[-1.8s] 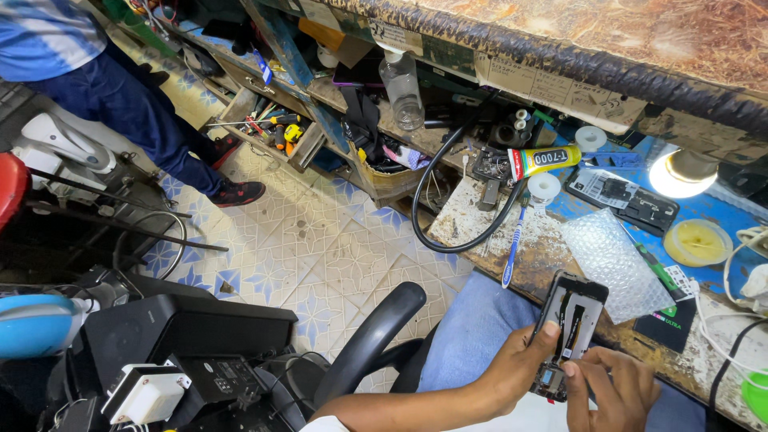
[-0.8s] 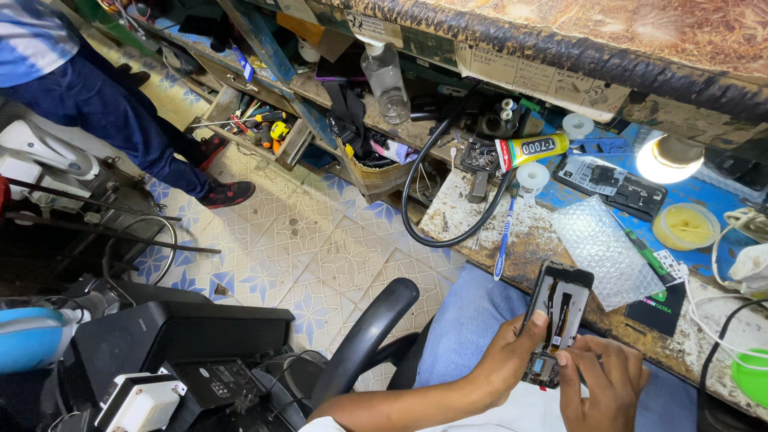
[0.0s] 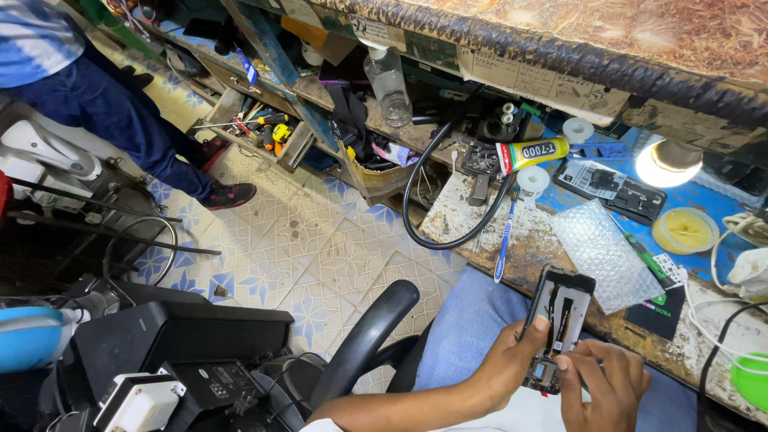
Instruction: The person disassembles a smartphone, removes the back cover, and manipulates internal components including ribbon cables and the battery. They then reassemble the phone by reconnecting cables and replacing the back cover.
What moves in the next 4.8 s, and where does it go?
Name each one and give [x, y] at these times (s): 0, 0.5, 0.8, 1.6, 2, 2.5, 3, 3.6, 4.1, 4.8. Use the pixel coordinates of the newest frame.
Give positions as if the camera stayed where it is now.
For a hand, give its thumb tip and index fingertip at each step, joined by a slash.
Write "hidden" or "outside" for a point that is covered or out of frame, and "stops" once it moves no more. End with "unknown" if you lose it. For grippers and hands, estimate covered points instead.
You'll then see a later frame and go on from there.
opened black smartphone: [556, 330] [555, 329] [559, 330] [570, 330] [587, 342] [597, 346] [592, 347] [597, 350] [610, 341] [608, 336]
left hand: [545, 324]/[570, 334] [544, 323]/[573, 334] [548, 327]/[573, 339] [554, 332]/[579, 344] [569, 324]/[574, 348] [573, 328]/[585, 358] [545, 357]/[557, 373] [568, 325]/[585, 353] [571, 340]/[609, 371] [577, 315]/[626, 372]
right hand: [567, 363]/[562, 365] [569, 364]/[568, 366] [569, 363]/[567, 368] [595, 371]/[588, 370] [619, 389]/[616, 335] [616, 430]/[587, 389] [610, 400]/[594, 375] [629, 389]/[613, 356] [633, 404]/[610, 388] [674, 399]/[658, 379]

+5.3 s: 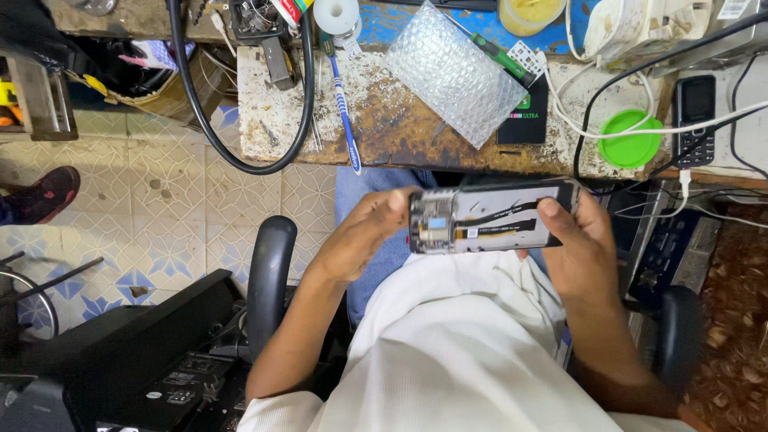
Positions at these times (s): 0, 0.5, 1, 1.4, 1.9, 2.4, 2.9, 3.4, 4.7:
opened black smartphone: [492, 217] [432, 216] [448, 237] [438, 233] [427, 226] [423, 227] [436, 232] [437, 235] [442, 242]
left hand: [402, 204]/[439, 226] [355, 211]/[413, 174] [380, 229]/[459, 201] [384, 231]/[447, 197] [357, 213]/[461, 190] [357, 212]/[459, 189] [380, 226]/[439, 201] [381, 229]/[445, 206] [385, 242]/[448, 205]
right hand: [545, 211]/[536, 206] [511, 262]/[507, 224] [457, 272]/[432, 249] [448, 272]/[425, 236] [443, 283]/[418, 255] [460, 272]/[433, 243] [457, 265]/[433, 230] [462, 260]/[435, 232] [445, 266]/[423, 243]

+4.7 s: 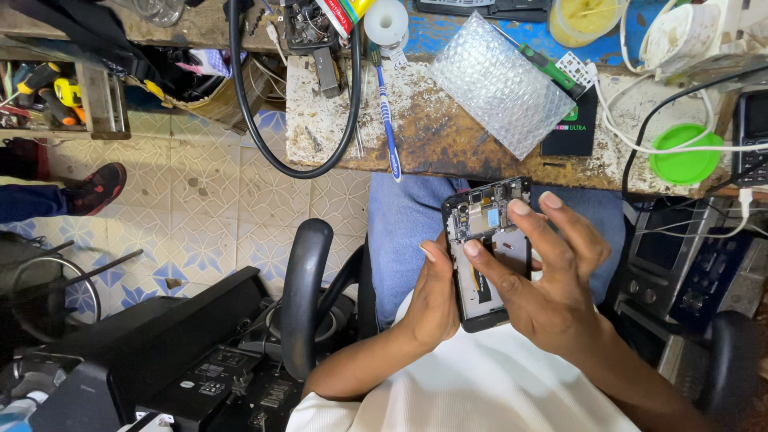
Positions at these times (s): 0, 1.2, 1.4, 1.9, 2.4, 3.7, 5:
opened black smartphone: [488, 254] [480, 242] [462, 224] [450, 208] [463, 194] [430, 196] [427, 202]
black phone battery with green logo: [569, 125] [569, 125] [569, 125] [569, 125] [569, 125] [567, 123] [514, 234]
left hand: [430, 251]/[493, 217] [411, 209]/[524, 210] [394, 197]/[495, 187] [393, 202]/[459, 161] [321, 181]/[345, 132] [374, 194]/[469, 156] [369, 208]/[476, 157]
right hand: [491, 279]/[469, 254] [537, 270]/[520, 241] [509, 281]/[490, 266] [492, 278]/[479, 260] [509, 265]/[492, 253] [534, 153]/[597, 108] [530, 251]/[518, 242]

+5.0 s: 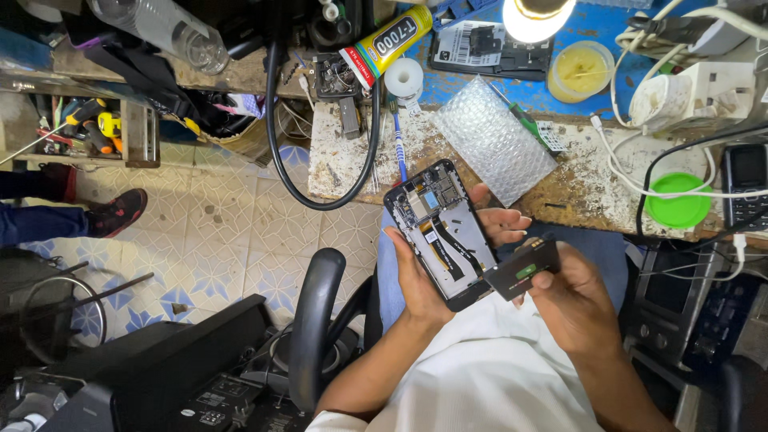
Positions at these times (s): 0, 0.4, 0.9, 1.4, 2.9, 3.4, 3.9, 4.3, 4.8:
opened black smartphone: [443, 235] [447, 235] [449, 237] [459, 242] [468, 248] [471, 247] [470, 249] [471, 260] [477, 272]
black phone battery with green logo: [523, 268] [482, 263] [475, 263] [471, 262] [479, 268] [479, 264] [480, 267] [484, 282] [489, 292]
left hand: [391, 238]/[487, 197] [395, 243]/[487, 194] [399, 243]/[491, 198] [406, 246]/[497, 205] [417, 251]/[513, 217] [421, 241]/[513, 215] [416, 244]/[519, 215] [406, 284]/[526, 229] [491, 290]/[519, 260]
right hand: [539, 284]/[527, 275] [504, 299]/[514, 252] [495, 316]/[503, 251] [490, 314]/[501, 253] [495, 316]/[536, 258] [494, 304]/[504, 259] [496, 298]/[510, 278] [506, 300]/[500, 285] [506, 310]/[506, 297]

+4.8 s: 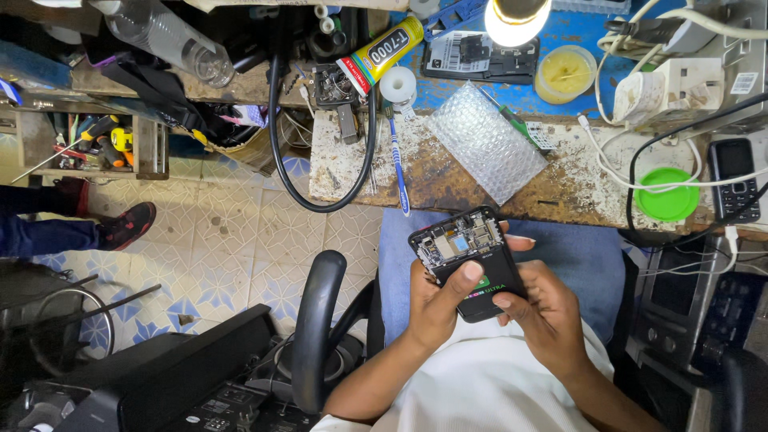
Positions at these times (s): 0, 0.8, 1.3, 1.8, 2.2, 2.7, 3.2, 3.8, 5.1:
opened black smartphone: [469, 263] [463, 255] [487, 257] [484, 274] [487, 263] [494, 239] [491, 238] [491, 237] [484, 225]
black phone battery with green logo: [480, 280] [473, 273] [498, 277] hidden hidden hidden hidden hidden hidden
left hand: [478, 272]/[506, 247] [468, 258]/[500, 234] [428, 276]/[514, 223] [485, 311]/[514, 205] [496, 301]/[500, 187] [503, 267]/[489, 194] [510, 265]/[478, 175] [511, 259]/[483, 191] [514, 239]/[462, 175]
right hand: [500, 301]/[501, 289] [485, 303]/[482, 285] [508, 309]/[490, 301] [512, 317]/[504, 293] [512, 297]/[504, 293] [528, 250]/[517, 242] [523, 250]/[516, 246] [526, 245]/[523, 240] [519, 227]/[515, 226]

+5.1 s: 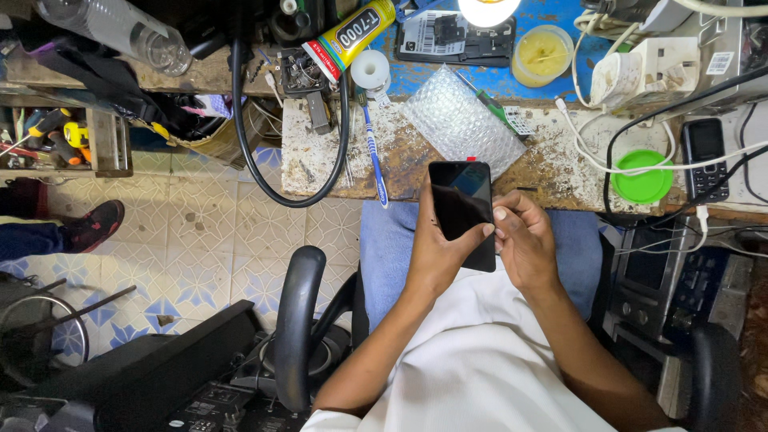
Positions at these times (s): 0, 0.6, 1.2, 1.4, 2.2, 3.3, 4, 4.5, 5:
opened black smartphone: [463, 216] [463, 216] [464, 216] [464, 216] [453, 208] [398, 207] [395, 210] [407, 215] [412, 216]
left hand: [494, 230]/[440, 166] [492, 231]/[439, 167] [491, 233]/[447, 172] [492, 230]/[452, 172] [441, 230]/[449, 178] [343, 190]/[429, 160] [345, 187]/[425, 163] [357, 192]/[435, 168] [364, 195]/[435, 172]
right hand: [499, 217]/[495, 216] [500, 218]/[495, 215] [499, 217]/[494, 214] [501, 217]/[496, 214] [481, 250]/[480, 229] [498, 62]/outside [462, 102]/[468, 81] [436, 253]/[430, 247] [454, 246]/[429, 258]

